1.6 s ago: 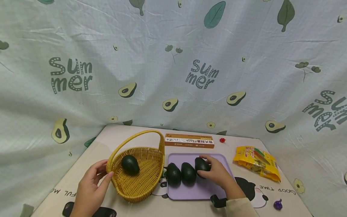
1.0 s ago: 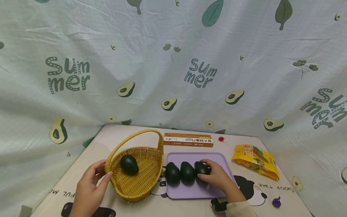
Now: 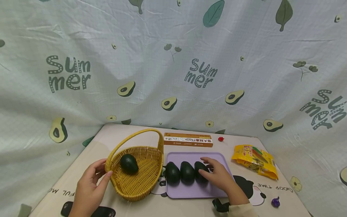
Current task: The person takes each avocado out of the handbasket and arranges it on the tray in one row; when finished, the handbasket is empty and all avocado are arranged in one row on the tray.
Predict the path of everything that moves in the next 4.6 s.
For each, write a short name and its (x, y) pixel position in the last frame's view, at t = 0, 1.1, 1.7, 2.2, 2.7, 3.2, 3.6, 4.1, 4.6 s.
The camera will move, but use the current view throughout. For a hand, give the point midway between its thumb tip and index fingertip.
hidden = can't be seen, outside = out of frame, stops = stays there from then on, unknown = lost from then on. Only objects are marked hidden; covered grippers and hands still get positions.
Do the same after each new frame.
right hand: (197, 164) (174, 157) (159, 156) (148, 153) (138, 153) (132, 155) (128, 155) (124, 158) (122, 160)

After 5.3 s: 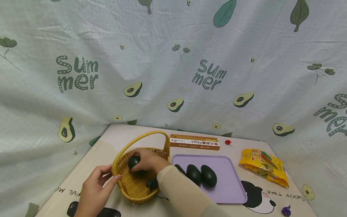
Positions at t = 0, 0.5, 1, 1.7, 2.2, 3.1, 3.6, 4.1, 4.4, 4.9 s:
dark green avocado: (137, 165) (140, 163) (147, 161) (161, 156) (179, 149) (209, 152) (220, 159) (223, 165) (223, 169) (224, 175)
right hand: (128, 164) (131, 161) (137, 162) (153, 158) (171, 150) (201, 150) (211, 155) (216, 161) (217, 164) (219, 170)

